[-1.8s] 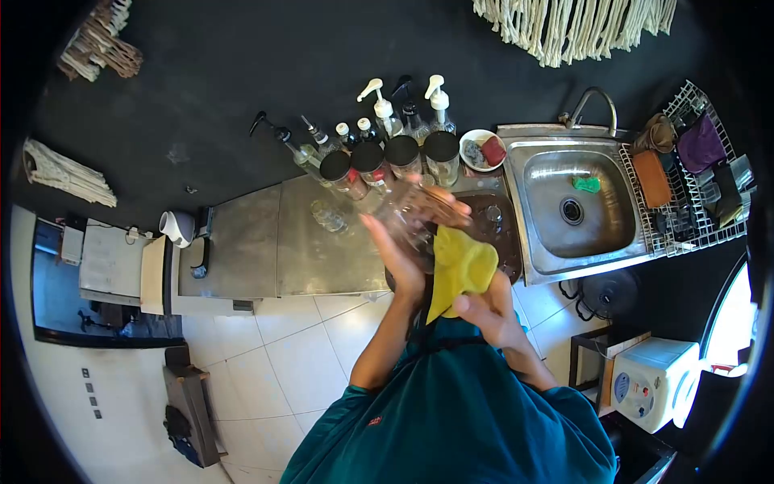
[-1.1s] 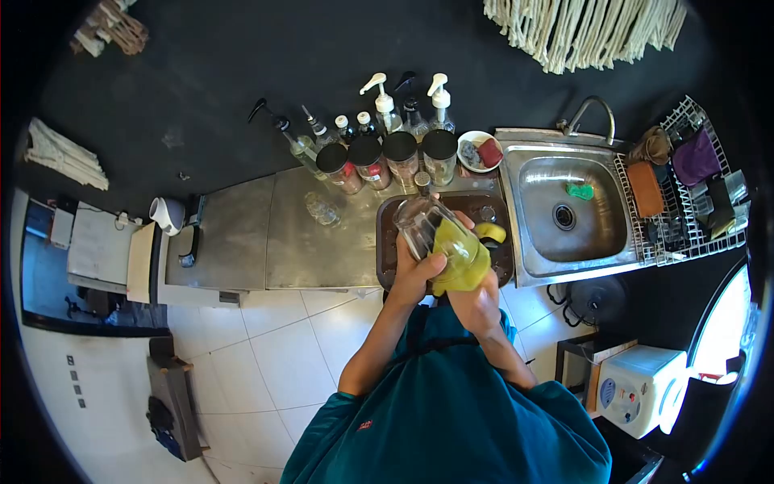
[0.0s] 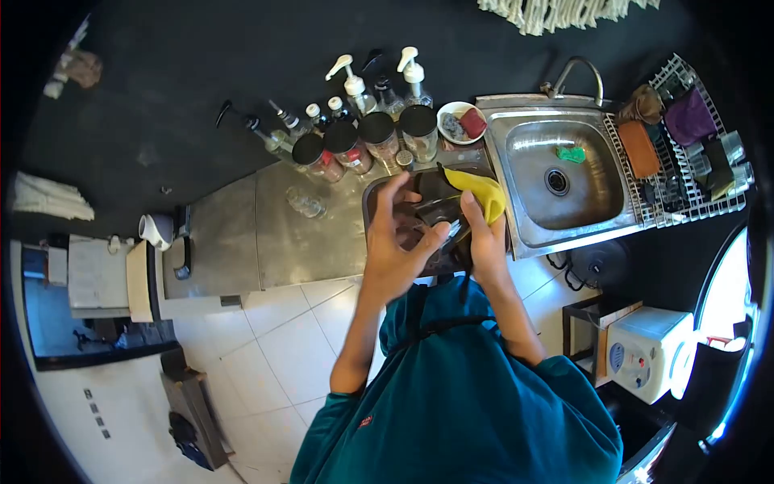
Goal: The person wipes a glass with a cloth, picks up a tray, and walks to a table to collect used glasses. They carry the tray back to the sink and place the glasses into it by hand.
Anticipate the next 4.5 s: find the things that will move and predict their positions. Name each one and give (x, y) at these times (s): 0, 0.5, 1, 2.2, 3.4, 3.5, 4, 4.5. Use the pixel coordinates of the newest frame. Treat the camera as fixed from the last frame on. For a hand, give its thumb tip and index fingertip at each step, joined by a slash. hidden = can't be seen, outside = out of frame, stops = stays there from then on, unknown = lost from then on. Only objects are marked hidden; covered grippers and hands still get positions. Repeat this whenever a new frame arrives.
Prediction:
yellow and grey cloth: (469, 194) (442, 204) (433, 206) (485, 248) (492, 278) (504, 275) (488, 289) (473, 269)
clear drinking glass: (440, 221) (423, 217) (400, 211) (438, 228) (441, 258) (456, 260) (441, 273) (441, 235)
left hand: (451, 229)/(412, 181) (400, 191)/(432, 171) (416, 207)/(358, 152) (464, 225)/(412, 144) (474, 279)/(481, 198) (479, 279)/(491, 202) (466, 297)/(486, 212) (483, 243)/(435, 154)
right hand: (459, 200)/(455, 183) (450, 270)/(455, 244) (450, 248)/(442, 214) (452, 287)/(452, 240) (473, 276)/(455, 254) (477, 262)/(465, 222) (457, 280)/(445, 257) (432, 280)/(436, 241)

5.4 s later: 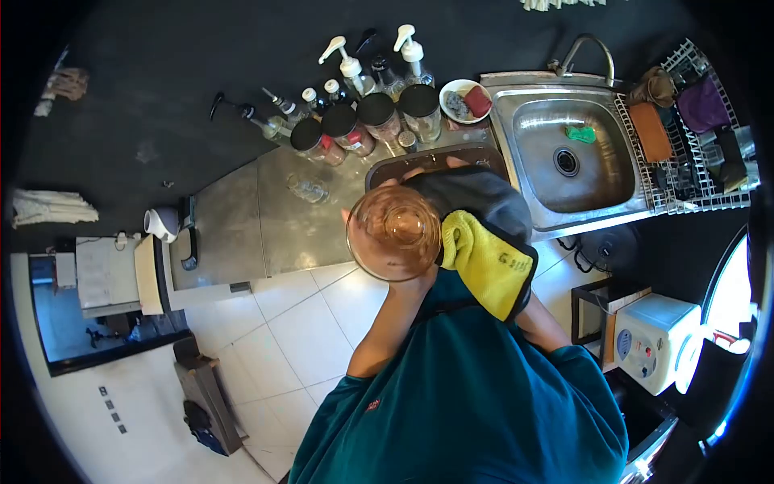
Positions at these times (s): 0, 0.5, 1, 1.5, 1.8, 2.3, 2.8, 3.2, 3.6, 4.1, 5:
yellow and grey cloth: (507, 237) (527, 222) (461, 257) (500, 227) (466, 272) (469, 255) (477, 258) (469, 265) (466, 237) (467, 237) (389, 218)
clear drinking glass: (393, 232) (403, 212) (395, 229) (392, 232) (410, 226) (387, 251) (411, 241) (426, 229) (403, 237) (386, 233) (326, 236)
left hand: (341, 237)/(370, 193) (355, 204)/(392, 186) (394, 205)/(403, 201) (372, 196)/(386, 196) (402, 200)/(410, 204) (412, 251)/(411, 225) (425, 265)/(412, 214) (417, 250)/(410, 199) (424, 270)/(426, 214) (415, 261)/(403, 213) (364, 257)/(346, 218)

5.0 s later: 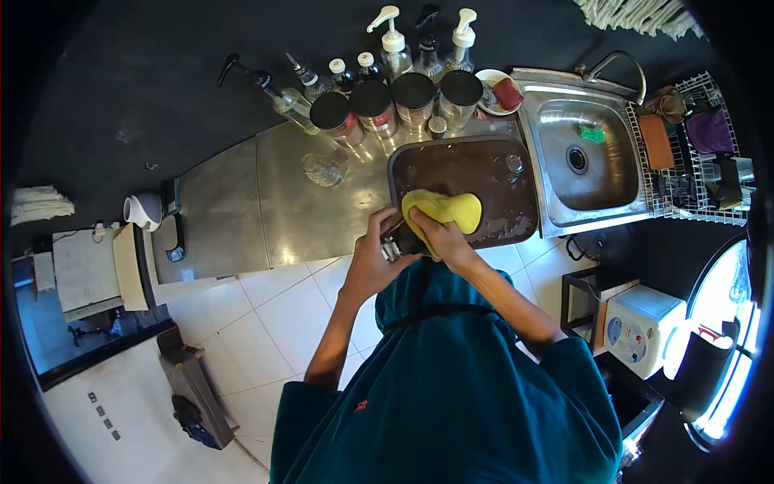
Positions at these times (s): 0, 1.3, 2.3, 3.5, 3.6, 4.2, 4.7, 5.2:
yellow and grey cloth: (443, 214) (592, 233) (592, 205) (622, 235) (605, 236) (595, 242) (599, 234) (606, 253)
clear drinking glass: (402, 241) (374, 163) (366, 172) stops
clear drinking glass: (513, 166) (513, 166) (466, 154) (576, 221) (559, 226) (564, 244) (590, 229) (619, 257)
left hand: (421, 257)/(402, 214) (391, 165)/(379, 147) (464, 149)/(454, 148) (574, 249)/(557, 184) (565, 236)/(548, 188) (571, 255)/(557, 191) (592, 248)/(561, 154) (614, 294)/(623, 199)
right hand: (416, 211)/(410, 209) (590, 218)/(586, 218) (621, 209)/(601, 186) (586, 253)/(587, 230) (564, 267)/(566, 235) (567, 286)/(554, 238) (595, 265)/(558, 218) (637, 309)/(570, 235)

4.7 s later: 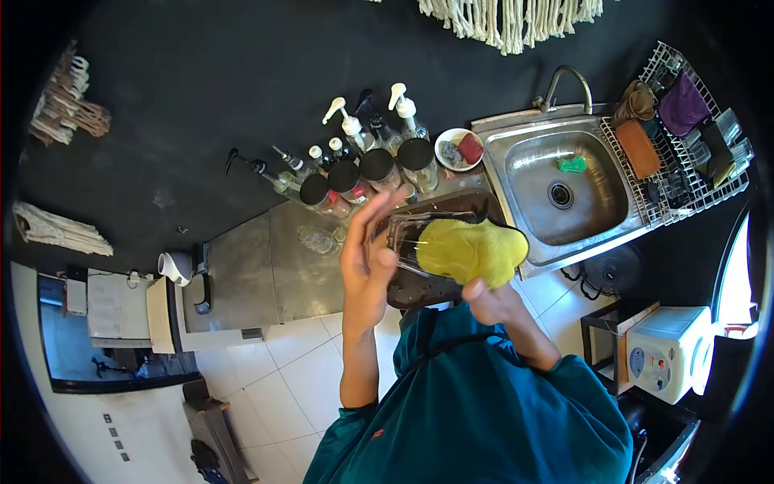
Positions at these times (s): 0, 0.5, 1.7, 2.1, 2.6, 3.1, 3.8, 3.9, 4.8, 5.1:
yellow and grey cloth: (474, 250) (474, 265) (458, 275) (451, 283) (465, 267) (512, 250) (490, 228) (487, 234) (477, 242) (483, 245)
clear drinking glass: (429, 244) (435, 259) (417, 256) (404, 259) (403, 240) (412, 237) (419, 256) (428, 261) stops
left hand: (416, 258)/(388, 192) (438, 294)/(412, 208) (418, 263)/(392, 210) (411, 296)/(390, 218) (390, 261)/(377, 203) (409, 264)/(385, 219) (401, 264)/(398, 225) (416, 255)/(417, 228) (435, 269)/(397, 206) (435, 267)/(392, 202)
right hand: (460, 279)/(434, 246) (518, 316)/(447, 258) (427, 344)/(411, 269) (535, 293)/(437, 244) (454, 334)/(433, 269) (532, 277)/(485, 218) (450, 255)/(445, 235) (452, 260)/(452, 237) (439, 263)/(435, 230) (442, 261)/(443, 228)

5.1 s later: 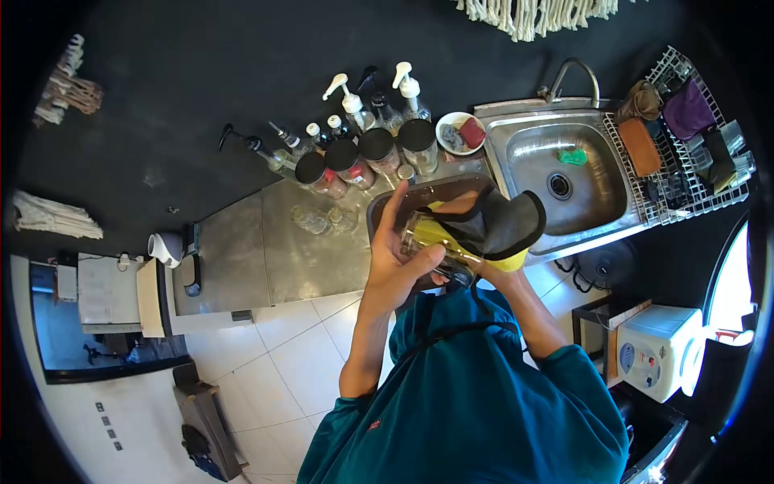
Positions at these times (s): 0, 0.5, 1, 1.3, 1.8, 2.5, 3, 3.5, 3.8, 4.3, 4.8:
yellow and grey cloth: (490, 230) (473, 236) (484, 229) (470, 230) (487, 226) (496, 226) (517, 212) (511, 213) (476, 252) (460, 252) (474, 261)
clear drinking glass: (438, 246) (437, 257) (431, 257) (415, 261) (433, 253) (442, 241) (414, 247) (416, 229) (415, 229) (425, 248) (426, 243)
left hand: (445, 250)/(399, 181) (451, 287)/(434, 222) (419, 238)/(418, 211) (394, 234)/(403, 228) (397, 221)/(396, 192) (433, 263)/(415, 208) (360, 240)/(396, 215) (366, 227)/(399, 210) (402, 226)/(403, 206) (431, 267)/(406, 205) (434, 257)/(416, 206)
right hand: (446, 245)/(449, 211) (456, 245)/(435, 238) (436, 258)/(434, 235) (421, 257)/(412, 240) (443, 250)/(439, 229) (452, 239)/(440, 226) (494, 223)/(489, 212) (501, 228)/(502, 208) (429, 303)/(436, 245) (515, 272)/(453, 226) (432, 333)/(426, 263)

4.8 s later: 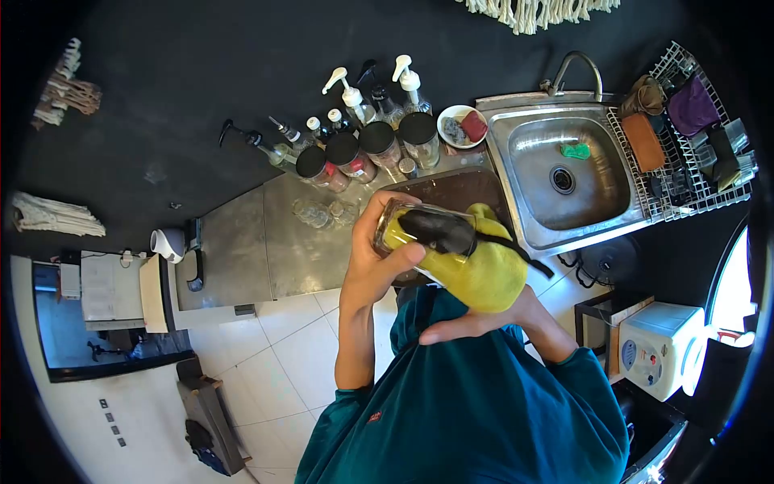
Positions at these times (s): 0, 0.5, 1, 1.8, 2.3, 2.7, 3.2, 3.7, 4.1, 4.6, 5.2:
yellow and grey cloth: (472, 257) (465, 250) (479, 228) (439, 262) (462, 235) (457, 227) (449, 232) (445, 242) (427, 236) (390, 246) (346, 265)
clear drinking glass: (423, 237) (434, 228) (390, 221) (424, 255) (438, 269) (415, 239) (414, 248) (391, 236) (394, 228) (361, 249) (298, 219)
left hand: (430, 252)/(414, 200) (435, 269)/(427, 185) (375, 231)/(396, 181) (354, 239)/(405, 215) (403, 247)/(447, 248) (395, 238)/(401, 218) (405, 255)/(353, 204) (381, 243)/(378, 215) (393, 232)/(364, 216) (366, 263)/(363, 240) (319, 222)/(299, 208)
right hand: (428, 329)/(422, 258) (464, 319)/(443, 228) (520, 249)/(478, 210) (422, 298)/(415, 271) (438, 238)/(433, 238) (427, 241)/(428, 218) (441, 245)/(428, 215) (414, 282)/(410, 239) (418, 237)/(407, 224) (365, 257)/(371, 253) (352, 248)/(357, 253)

